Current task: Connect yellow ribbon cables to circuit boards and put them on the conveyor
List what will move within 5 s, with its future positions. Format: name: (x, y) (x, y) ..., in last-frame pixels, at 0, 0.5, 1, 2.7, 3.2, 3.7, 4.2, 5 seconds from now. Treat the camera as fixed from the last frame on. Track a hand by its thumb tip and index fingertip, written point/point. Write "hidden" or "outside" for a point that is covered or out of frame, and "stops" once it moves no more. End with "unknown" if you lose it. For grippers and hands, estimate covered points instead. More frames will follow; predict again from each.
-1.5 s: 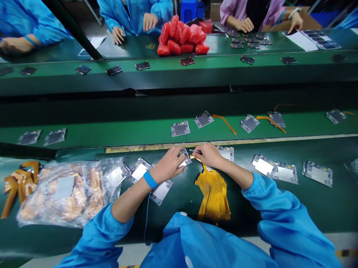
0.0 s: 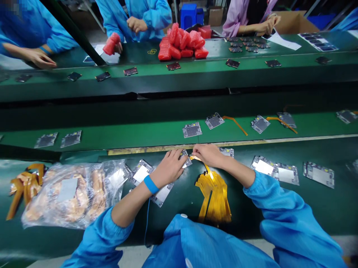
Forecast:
grey circuit board: (185, 159) (177, 148) (179, 129) stops
grey circuit board: (192, 130) (192, 130) (202, 129) (186, 157) stops
yellow ribbon cable: (204, 163) (197, 148) (199, 126) stops
yellow ribbon cable: hidden hidden (213, 180) hidden (203, 163) (205, 164) (205, 164) (209, 167)
left hand: (182, 166)/(187, 158) (171, 155)/(178, 144) (197, 134)/(199, 127) (182, 164)/(187, 160) (182, 165)/(185, 161) (183, 165)/(186, 161) (183, 164)/(191, 158) (181, 165)/(189, 156)
right hand: (193, 153)/(194, 154) (210, 165)/(213, 168) (210, 173)/(215, 177) unknown

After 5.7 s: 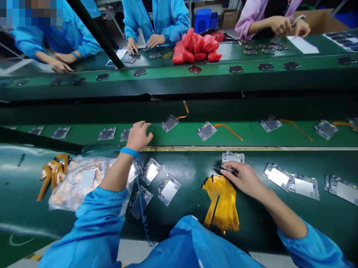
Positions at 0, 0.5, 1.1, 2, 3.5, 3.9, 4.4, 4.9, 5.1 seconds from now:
grey circuit board: (126, 135) (138, 133) (195, 156) (201, 162) (199, 160) (199, 160) (199, 161) (182, 136) (178, 122)
grey circuit board: (107, 134) (107, 134) (107, 134) (107, 134) (107, 134) (107, 134) (107, 134) (107, 134) (127, 133)
yellow ribbon cable: hidden hidden (221, 183) (222, 174) (217, 170) (220, 174) (219, 173) (202, 136) (200, 125)
left hand: (150, 134)/(150, 125) (134, 140)/(136, 127) (186, 163)/(191, 147) (194, 169)/(200, 164) (193, 170)/(204, 164) (194, 169)/(203, 164) (191, 169)/(198, 161) (175, 146)/(176, 135) (153, 136)/(153, 126)
right hand: (222, 170)/(222, 170) (224, 181)/(222, 179) (219, 180)/(221, 180) (214, 167)/(213, 170) (206, 159)/(206, 163) (205, 158)/(204, 162) (205, 159)/(206, 161) (223, 162)/(223, 160) (221, 171)/(222, 169)

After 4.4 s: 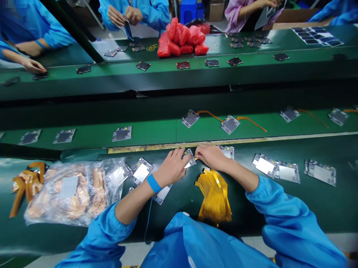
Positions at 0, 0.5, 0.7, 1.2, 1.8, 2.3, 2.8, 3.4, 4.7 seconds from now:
grey circuit board: (189, 158) (171, 133) (165, 119) stops
grey circuit board: (122, 134) (122, 134) (128, 133) (135, 131) (193, 162) (193, 163) (191, 161) stops
yellow ribbon cable: (209, 167) (190, 133) (187, 121) stops
yellow ribbon cable: hidden hidden hidden hidden (213, 176) (215, 171) (209, 168) stops
left hand: (183, 166)/(190, 158) (165, 144)/(166, 132) (142, 135)/(141, 125) (131, 139)/(136, 125) (186, 167)/(189, 150) (187, 170)/(194, 162) (186, 168)/(190, 163) (187, 168)/(190, 165) (185, 168)/(190, 160)
right hand: (197, 155)/(197, 156) (214, 157)/(214, 155) (212, 166)/(213, 163) (211, 176)/(210, 170) (209, 171)/(207, 170) (206, 162)/(208, 166) (199, 158)/(199, 161) stops

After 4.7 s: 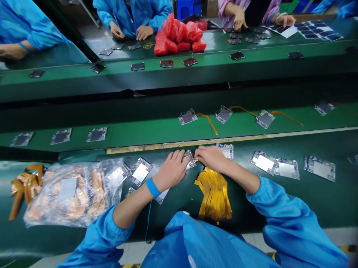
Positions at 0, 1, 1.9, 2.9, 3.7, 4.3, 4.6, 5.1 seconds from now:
grey circuit board: (189, 159) (175, 120) stops
grey circuit board: (140, 171) (142, 170) (183, 159) stops
yellow ribbon cable: (207, 167) (195, 113) stops
yellow ribbon cable: hidden (211, 176) (210, 169) (201, 162) (202, 162) (202, 164) (205, 166) (206, 166)
left hand: (184, 167)/(190, 159) (147, 167)/(144, 158) (183, 166)/(184, 155) (181, 166)/(184, 162) (181, 165)/(187, 159) stops
right hand: (197, 157)/(197, 159) (209, 170)/(212, 171) (203, 162)/(202, 163) (193, 154)/(192, 155) stops

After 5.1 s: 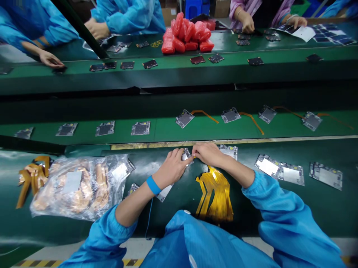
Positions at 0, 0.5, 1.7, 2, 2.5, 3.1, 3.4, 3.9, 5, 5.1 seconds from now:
grey circuit board: (187, 156) (179, 149) (179, 126) stops
grey circuit board: (140, 128) (140, 128) (179, 150) (189, 159) stops
yellow ribbon cable: (209, 167) (200, 149) (215, 108) stops
yellow ribbon cable: hidden hidden (215, 175) (216, 171) (212, 166) (208, 164) (207, 164) (208, 165) (211, 167) (211, 168)
left hand: (183, 164)/(191, 158) (176, 156)/(178, 145) (175, 157)/(178, 142) (186, 166)/(189, 154) (185, 164)/(190, 160) (185, 164)/(189, 159) (185, 164)/(189, 160) (185, 164)/(190, 160) stops
right hand: (194, 153)/(194, 155) (209, 147)/(209, 148) (212, 170)/(215, 172) (208, 163)/(209, 167) (201, 157)/(202, 159) (198, 154)/(197, 156) stops

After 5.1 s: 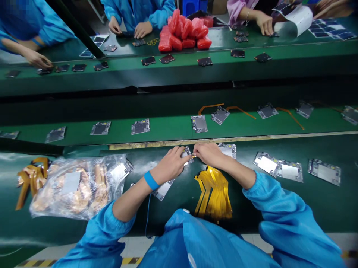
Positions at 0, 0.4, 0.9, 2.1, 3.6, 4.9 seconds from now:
grey circuit board: (187, 156) (184, 153) (180, 119) stops
grey circuit board: (140, 127) (140, 127) (150, 126) (190, 156) stops
yellow ribbon cable: (209, 166) (204, 156) (201, 114) stops
yellow ribbon cable: hidden hidden (214, 172) (211, 167) (208, 163) (208, 163)
left hand: (181, 163)/(190, 157) (179, 159)/(184, 151) (150, 134)/(154, 122) (185, 164)/(194, 157) (188, 163)/(195, 157) (185, 165)/(195, 153)
right hand: (194, 153)/(195, 154) (206, 148)/(206, 149) (214, 166)/(213, 166) (203, 156)/(204, 160) (198, 153)/(198, 156) (202, 148)/(202, 150)

